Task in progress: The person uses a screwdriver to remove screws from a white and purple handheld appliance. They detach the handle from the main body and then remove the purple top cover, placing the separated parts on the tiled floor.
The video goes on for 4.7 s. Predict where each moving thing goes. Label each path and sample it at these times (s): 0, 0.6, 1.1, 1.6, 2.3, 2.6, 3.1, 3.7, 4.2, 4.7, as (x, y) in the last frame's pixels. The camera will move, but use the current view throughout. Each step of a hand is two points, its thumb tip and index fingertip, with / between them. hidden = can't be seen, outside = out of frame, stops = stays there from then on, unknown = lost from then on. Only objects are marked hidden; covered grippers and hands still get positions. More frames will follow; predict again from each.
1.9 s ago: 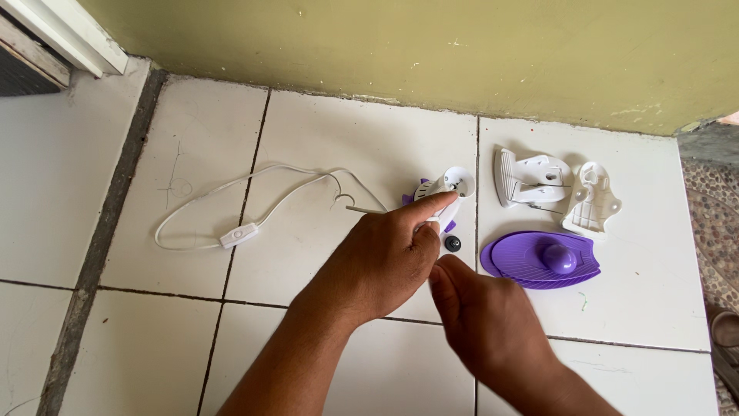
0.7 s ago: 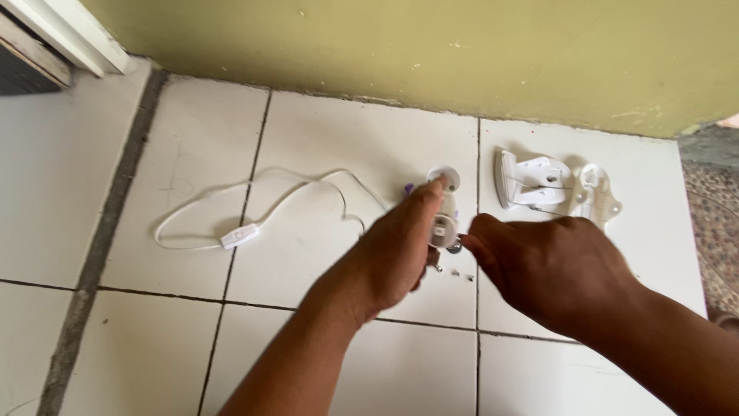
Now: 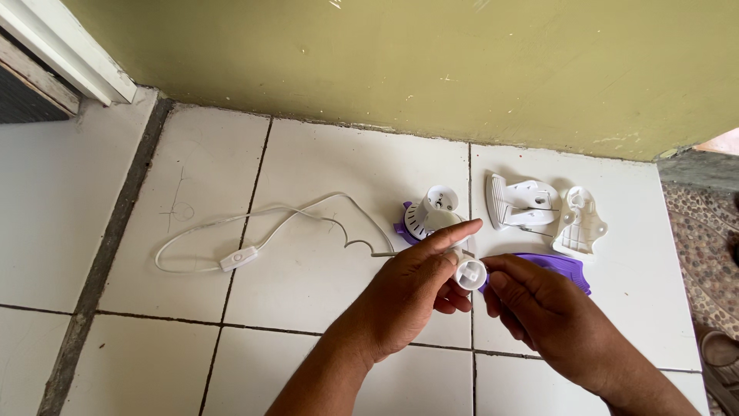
white and purple fan body with handle: (440, 225) (442, 227) (433, 232) (391, 224) (429, 247) (467, 256) (476, 248) (486, 252) (492, 254) (483, 259)
yellow and black screwdriver: hidden hidden (466, 257) (418, 290) (576, 249) (570, 246) (594, 249) (587, 250) (605, 270) (570, 282)
left hand: (447, 251)/(477, 226) (452, 290)/(473, 255) (379, 221)/(370, 227) (332, 177)/(410, 213) (363, 241)/(434, 192) (406, 247)/(455, 213) (418, 241)/(463, 216) (436, 260)/(464, 219) (436, 297)/(464, 207) (457, 312)/(465, 184)
right hand: (496, 277)/(481, 286) (476, 232)/(483, 284) (439, 248)/(438, 249) (388, 322)/(396, 277) (531, 255)/(509, 236) (565, 264)/(520, 213) (549, 290)/(537, 209) (536, 288)/(538, 210) (502, 312)/(596, 203) (483, 305)/(572, 184)

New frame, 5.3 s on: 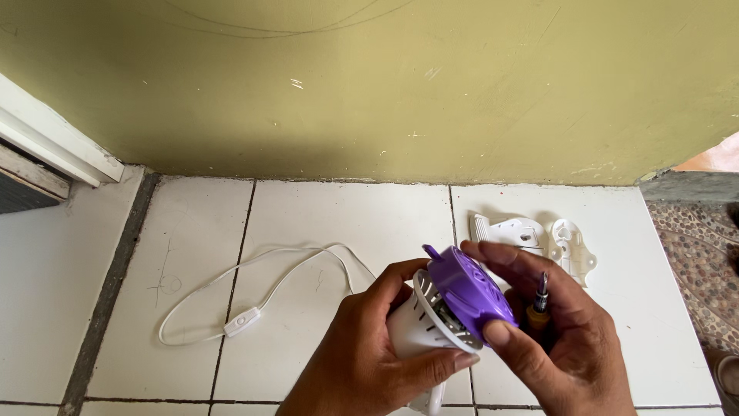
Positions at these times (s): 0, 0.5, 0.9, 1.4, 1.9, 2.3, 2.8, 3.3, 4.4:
white and purple fan body with handle: (448, 310) (460, 302) (464, 306) (463, 305) (450, 286) (461, 286) (466, 293) (454, 291) (474, 311)
yellow and black screwdriver: (539, 307) (562, 346) (568, 340) (549, 323) (545, 310) (564, 322) (557, 314) (545, 280) (536, 265)
left hand: (470, 357)/(447, 274) (470, 351)/(420, 254) (478, 340)/(404, 256) (463, 324)/(410, 256) (467, 327)/(399, 243) (503, 334)/(418, 249) (494, 327)/(403, 264) (493, 336)/(409, 257) (504, 372)/(468, 287)
right hand: (479, 330)/(493, 240) (493, 349)/(511, 275) (510, 333)/(527, 266) (506, 320)/(523, 260) (496, 315)/(511, 249) (498, 317)/(530, 259) (509, 316)/(526, 262) (516, 284)/(497, 245) (504, 270)/(487, 257)

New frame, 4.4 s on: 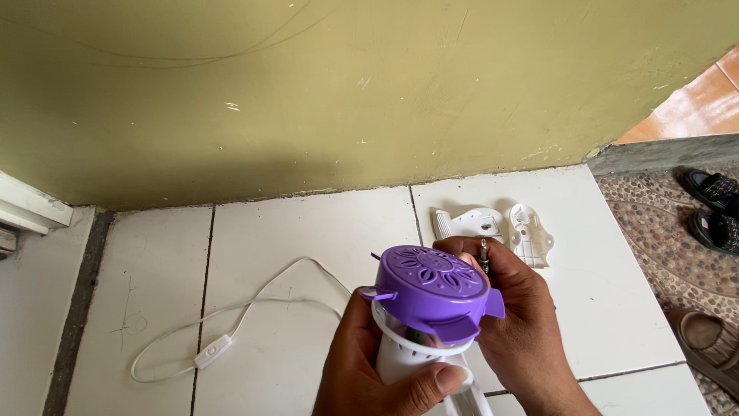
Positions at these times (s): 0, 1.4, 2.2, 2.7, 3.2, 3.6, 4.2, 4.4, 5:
white and purple fan body with handle: (427, 312) (434, 317) (427, 264) (405, 270) (416, 258) (416, 255) (406, 273) (405, 273) (411, 254)
yellow and black screwdriver: (484, 259) (495, 254) (467, 280) (452, 294) (470, 276) (485, 260) (459, 268) (460, 267) (500, 278)
left hand: (448, 371)/(420, 289) (443, 372)/(428, 298) (418, 326)/(369, 274) (415, 319)/(371, 265) (414, 321)/(374, 277) (416, 324)/(363, 280) (439, 327)/(376, 275) (435, 326)/(374, 275) (408, 319)/(358, 262)
right hand: (454, 268)/(439, 257) (476, 264)/(449, 249) (460, 265)/(457, 283) (457, 251)/(433, 289) (469, 256)/(444, 281) (466, 250)/(444, 262) (454, 262)/(422, 278) (451, 259)/(421, 280) (467, 261)/(463, 233)

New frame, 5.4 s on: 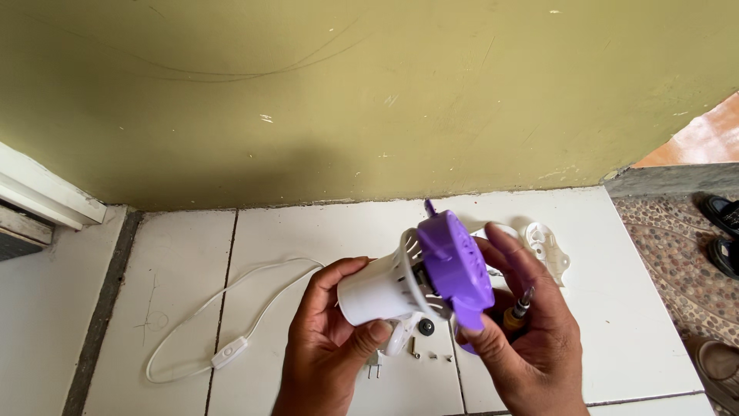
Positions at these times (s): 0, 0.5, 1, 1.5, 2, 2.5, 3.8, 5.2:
white and purple fan body with handle: (418, 277) (428, 296) (432, 298) (442, 290) (419, 276) (450, 293) (456, 305) (404, 302)
yellow and black screwdriver: (518, 311) (500, 317) (514, 320) (533, 293) (511, 303) (534, 298) hidden (487, 269)
left hand: (385, 322)/(366, 264) (440, 340)/(417, 274) (447, 344)/(422, 275) (449, 342)/(420, 273) (368, 300)/(363, 270) (389, 305)/(383, 268) (416, 319)/(457, 314) (414, 339)/(367, 256)
right hand: (464, 315)/(494, 236) (434, 340)/(447, 264) (446, 341)/(449, 269) (483, 309)/(481, 243) (457, 328)/(481, 230) (460, 336)/(506, 242) (495, 281)/(459, 288) (471, 262)/(444, 242)

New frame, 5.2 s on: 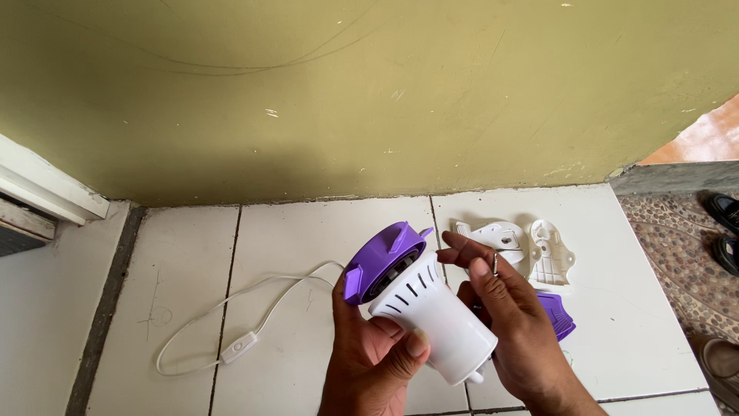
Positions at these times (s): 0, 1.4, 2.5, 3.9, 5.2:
white and purple fan body with handle: (413, 298) (371, 278) (381, 264) (497, 252) (471, 265)
yellow and black screwdriver: (495, 266) (420, 299) (530, 297) (537, 272) (543, 260)
left hand: (424, 335)/(375, 253) (342, 274)/(374, 276) (413, 302)/(334, 239) (426, 319)/(372, 220) (462, 320)/(446, 312)
right hand: (479, 259)/(451, 239) (432, 317)/(431, 291) (502, 322)/(517, 304) (516, 300)/(501, 256) (496, 330)/(496, 276)

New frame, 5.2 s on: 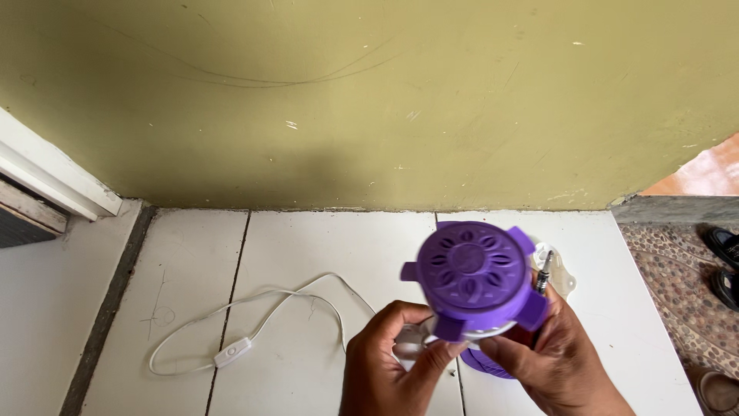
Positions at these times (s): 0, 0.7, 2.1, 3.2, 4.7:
white and purple fan body with handle: (471, 283) (421, 326) (400, 307) (474, 320) (443, 316)
yellow and black screwdriver: (542, 281) (524, 322) (510, 314) (568, 295) (560, 305)
left hand: (460, 338)/(445, 329) (456, 361)/(429, 297) (427, 347)/(402, 300) (481, 371)/(449, 318) (470, 370)/(434, 321)
right hand: (493, 349)/(495, 295) (465, 355)/(501, 334) (443, 341)/(494, 322) (508, 338)/(542, 306) (572, 304)/(558, 293)

